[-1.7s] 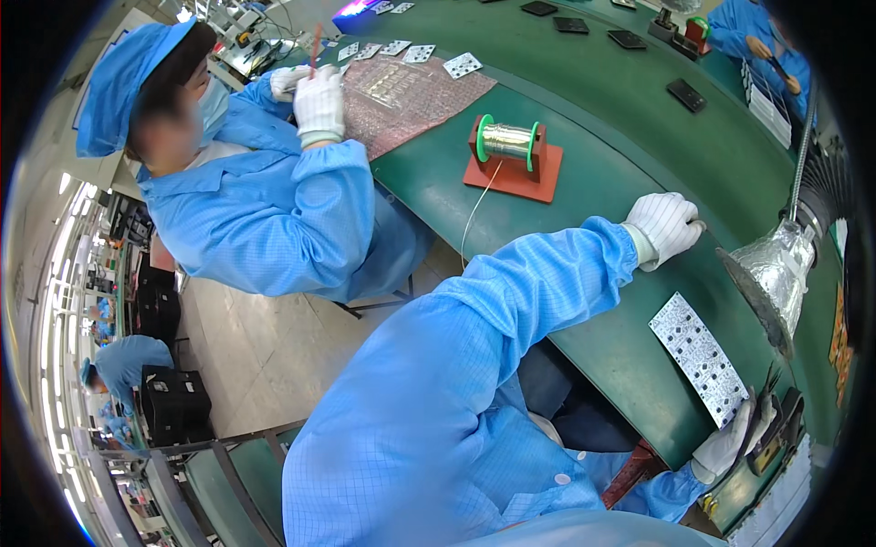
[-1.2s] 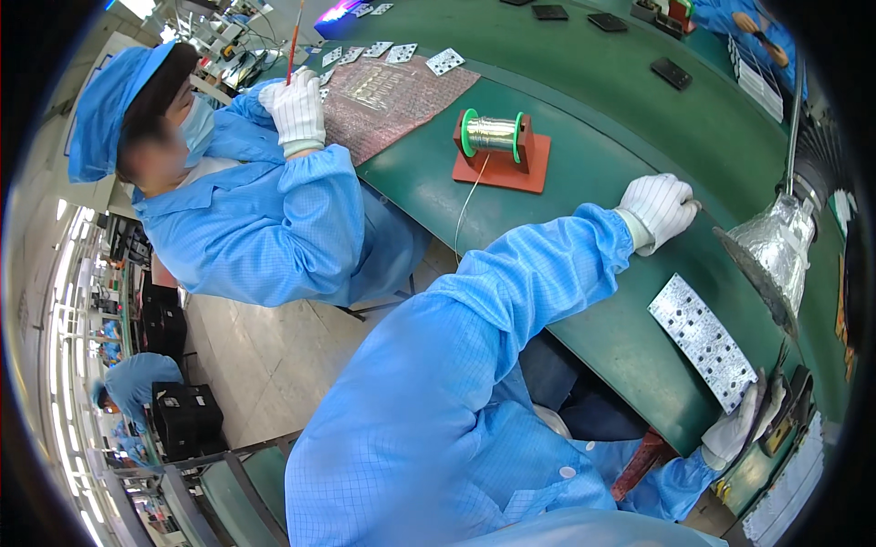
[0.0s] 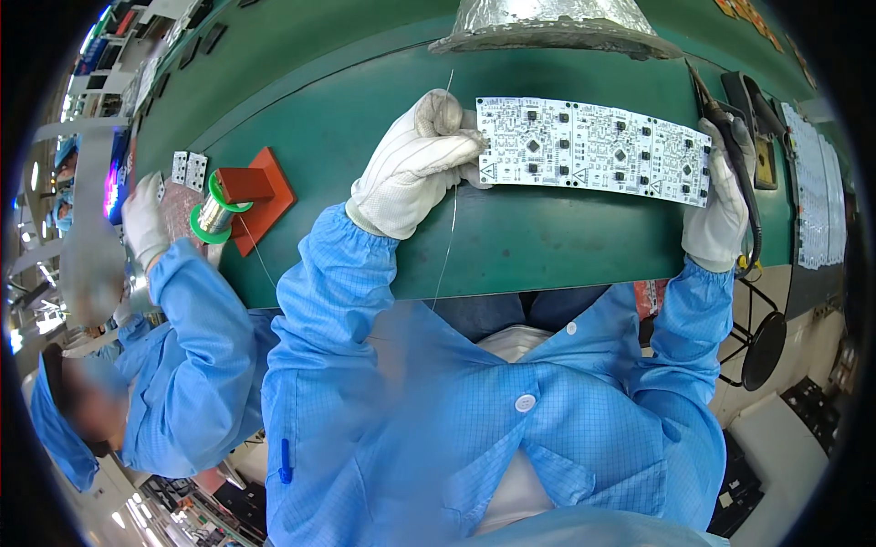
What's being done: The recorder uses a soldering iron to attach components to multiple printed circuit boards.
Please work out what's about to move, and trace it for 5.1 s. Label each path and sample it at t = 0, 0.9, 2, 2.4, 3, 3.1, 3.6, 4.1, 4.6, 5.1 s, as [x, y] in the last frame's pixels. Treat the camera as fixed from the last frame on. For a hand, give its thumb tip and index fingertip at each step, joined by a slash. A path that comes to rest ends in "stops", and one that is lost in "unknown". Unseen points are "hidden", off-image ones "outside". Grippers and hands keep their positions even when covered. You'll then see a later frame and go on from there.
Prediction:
white and orange circuit board panel: [595, 148] [591, 144] [591, 144] [591, 144] [582, 136] [582, 127] [587, 109] stops
black soldering iron: [723, 130] [721, 155] [609, 218] [697, 191] [683, 145] [695, 146] [712, 131] [719, 138] [716, 135] [717, 130]
thin silver solder wire: [453, 219] [429, 245] [437, 266] [431, 253] [446, 228] [440, 210] [444, 194] [445, 185] stops
left hand: [472, 134]/[453, 130] [484, 137]/[462, 125] [508, 169]/[504, 160] [488, 125]/[474, 124] [492, 126]/[469, 128] [477, 106]/[458, 112] [472, 103]/[445, 88] [475, 106]/[454, 90] [474, 97]/[448, 89] [471, 100]/[446, 93]
right hand: [722, 151]/[729, 120] [702, 145]/[716, 124] [601, 225]/[605, 207] [696, 190]/[701, 172] [662, 134]/[667, 117] [670, 138]/[678, 123] [701, 138]/[709, 117] [707, 137]/[709, 114] stops

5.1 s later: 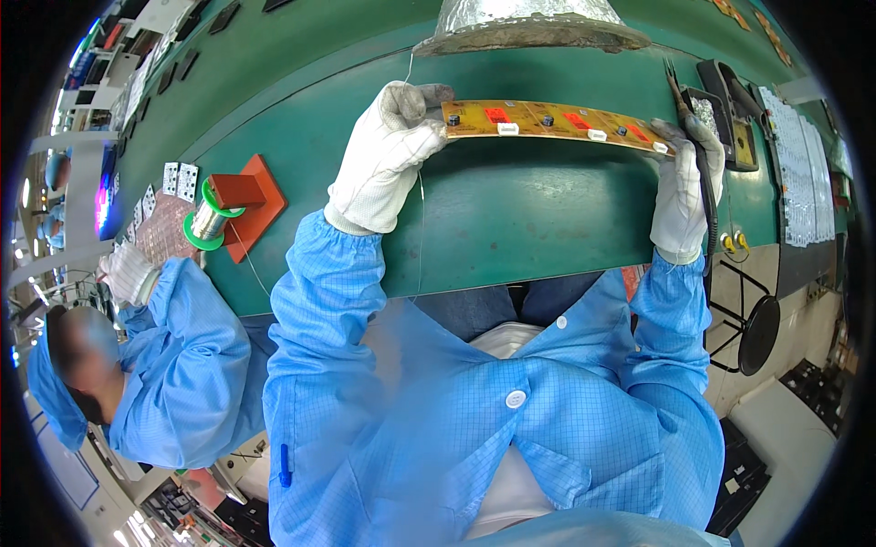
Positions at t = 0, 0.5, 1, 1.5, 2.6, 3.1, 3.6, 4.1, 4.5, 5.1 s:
white and orange circuit board panel: [561, 122] [564, 120] [566, 129] [571, 119] [569, 111] [565, 112] [562, 117] [553, 109] [560, 106] [549, 105]
black soldering iron: [697, 144] [697, 139] [707, 143] [705, 141] [704, 137] [697, 132] [692, 139] [669, 144] [676, 144] [674, 153]
left hand: [440, 125]/[418, 113] [451, 131]/[415, 113] [455, 140]/[424, 111] [432, 113]/[425, 104] [442, 100]/[455, 109] [444, 101]/[453, 114] [452, 104]/[463, 113] [453, 103]/[451, 117] [459, 110]/[447, 109] [444, 105]/[434, 99]
right hand: [687, 146]/[687, 120] [688, 147]/[697, 119] [685, 152]/[709, 129] [688, 150]/[704, 123] [686, 139]/[701, 119] [686, 138]/[696, 117] [676, 139]/[685, 122] [652, 133]/[653, 115] [658, 134]/[662, 116] [650, 134]/[659, 117]

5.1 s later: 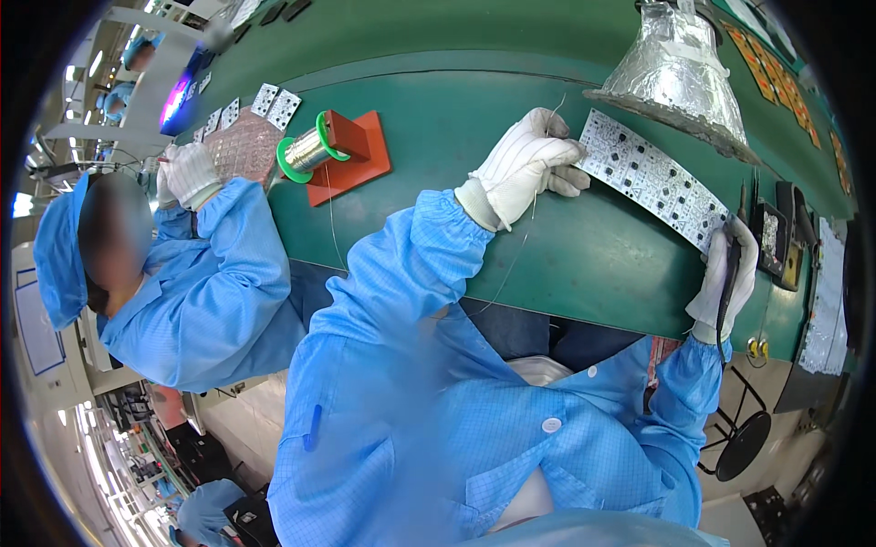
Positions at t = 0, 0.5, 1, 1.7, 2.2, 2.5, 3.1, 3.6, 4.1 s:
white and orange circuit board panel: [654, 179] [655, 176] [652, 175] [652, 174] [653, 166] [648, 172] [650, 176] [641, 174] [616, 174]
thin silver solder wire: [531, 222] [533, 218] [532, 218] [534, 211] [534, 211] [527, 230] [535, 214] [532, 214] [509, 208]
left hand: [579, 146]/[565, 136] [583, 142]/[572, 138] [586, 143]/[572, 142] [588, 139]/[572, 139] [589, 137]/[571, 131] [576, 162]/[573, 145] [584, 144]/[570, 133] [579, 130]/[569, 130] [544, 135]/[540, 130]

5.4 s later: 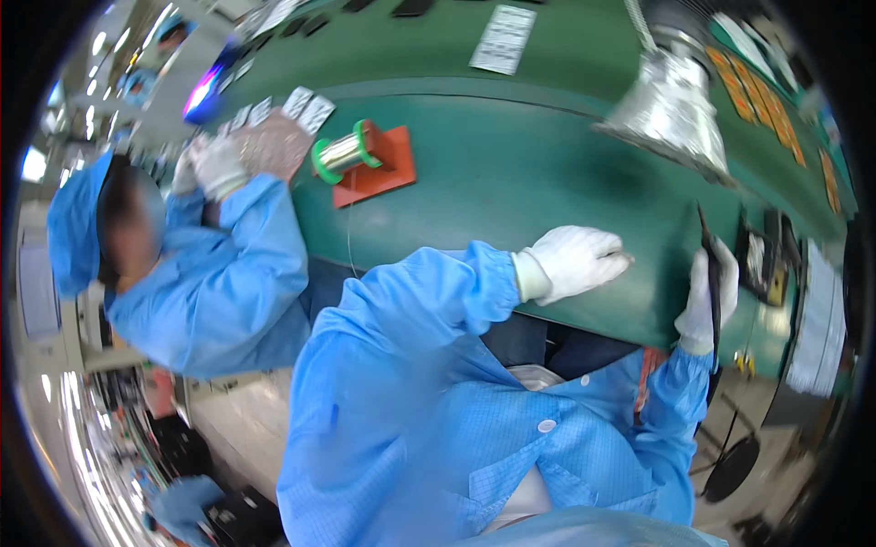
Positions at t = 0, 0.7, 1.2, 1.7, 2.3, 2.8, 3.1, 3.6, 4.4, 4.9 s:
white and orange circuit board panel: hidden hidden hidden hidden hidden [789, 183] [736, 255] [643, 258] [664, 272] [664, 272]
black soldering iron: [712, 263] [778, 177] hidden hidden hidden [826, 220] [753, 323] [720, 285] [682, 308] [672, 311]
thin silver solder wire: [350, 239] [353, 234] [360, 229] [361, 224] [363, 231] [366, 223] [365, 229] [378, 259] stops
left hand: [611, 272]/[609, 264] [650, 272]/[647, 261] [667, 263]/[664, 261] [666, 261]/[661, 258] [670, 262]/[665, 256] [677, 265]/[657, 257] [679, 274]/[655, 245] [622, 258]/[607, 225] [628, 297]/[630, 280] [662, 302]/[660, 296]
right hand: [704, 257]/[713, 244] [766, 159]/[769, 148] [739, 113]/[742, 108] [746, 142]/[742, 133] [751, 146]/[759, 130] [810, 190]/[817, 185] [749, 299]/[765, 289] [711, 278]/[727, 264] [662, 307]/[687, 303] [653, 321]/[666, 317]

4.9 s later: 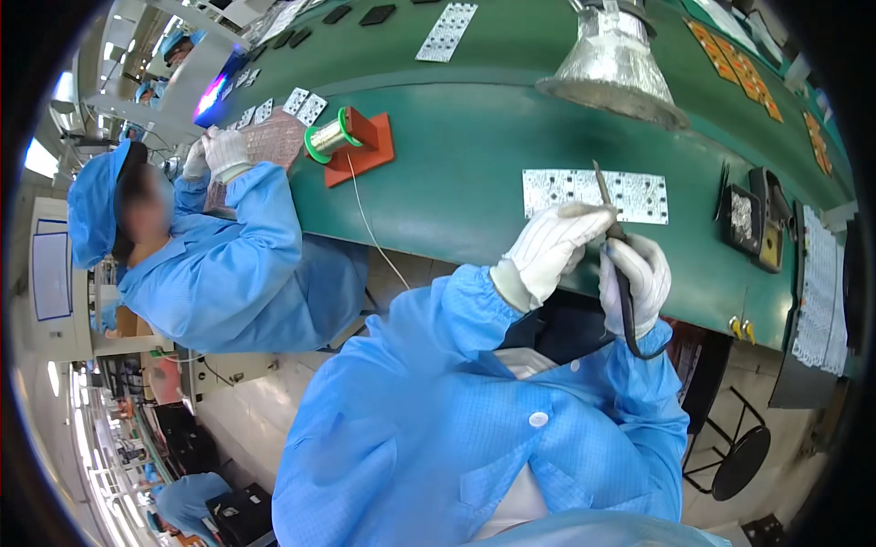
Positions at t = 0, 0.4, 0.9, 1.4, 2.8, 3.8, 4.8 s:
black soldering iron: [616, 239] [610, 243] [694, 238] [729, 234] [705, 219] [707, 209] [705, 200]
thin silver solder wire: [370, 230] [370, 230] [370, 230] [325, 235] [350, 214] [436, 248] [445, 267]
left hand: [598, 227]/[604, 229] [586, 259]/[601, 229] [585, 244]/[578, 216] [531, 201]/[503, 190] [566, 210]/[566, 203] [496, 149]/[494, 145] [509, 156]/[505, 150]
right hand: [602, 256]/[607, 242] [597, 252]/[606, 245] [680, 237]/[695, 226] [721, 226]/[731, 220] [704, 219]/[712, 211] [707, 215]/[712, 209] [693, 202]/[699, 186]

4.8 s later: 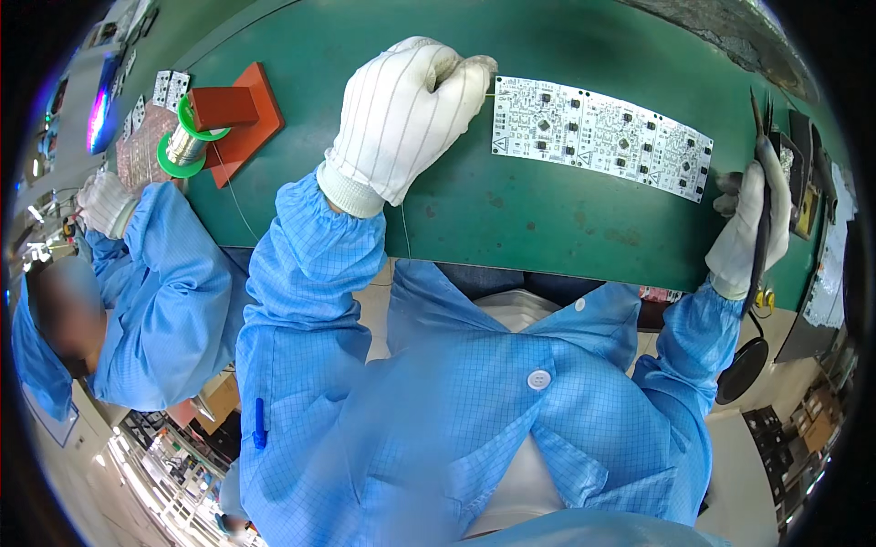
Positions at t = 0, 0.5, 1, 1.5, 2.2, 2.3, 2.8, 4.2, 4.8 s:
white and orange circuit board panel: [605, 134] [613, 130] [631, 114] [628, 115] [632, 100] [630, 102] [617, 135] outside outside
black soldering iron: [764, 171] [749, 168] [770, 174] [770, 178] [777, 173] [776, 176] [757, 184] [750, 183] hidden
thin silver solder wire: [405, 230] [428, 215] [433, 194] [434, 193] [441, 194] [432, 203] [440, 203] [570, 190] [670, 196]
left hand: [473, 81]/[463, 70] [504, 107]/[476, 98] [500, 104]/[471, 75] [507, 112]/[462, 80] [517, 116]/[471, 72] [517, 113]/[481, 69] [510, 74]/[490, 77] [541, 213]/[510, 174] [667, 199]/[643, 167]
right hand: [750, 169]/[756, 146] [718, 155]/[730, 142] [738, 173]/[760, 148] [739, 171]/[760, 148] [744, 171]/[770, 144] [745, 171]/[769, 145] [735, 165]/[747, 146] [733, 161]/[738, 142] unknown

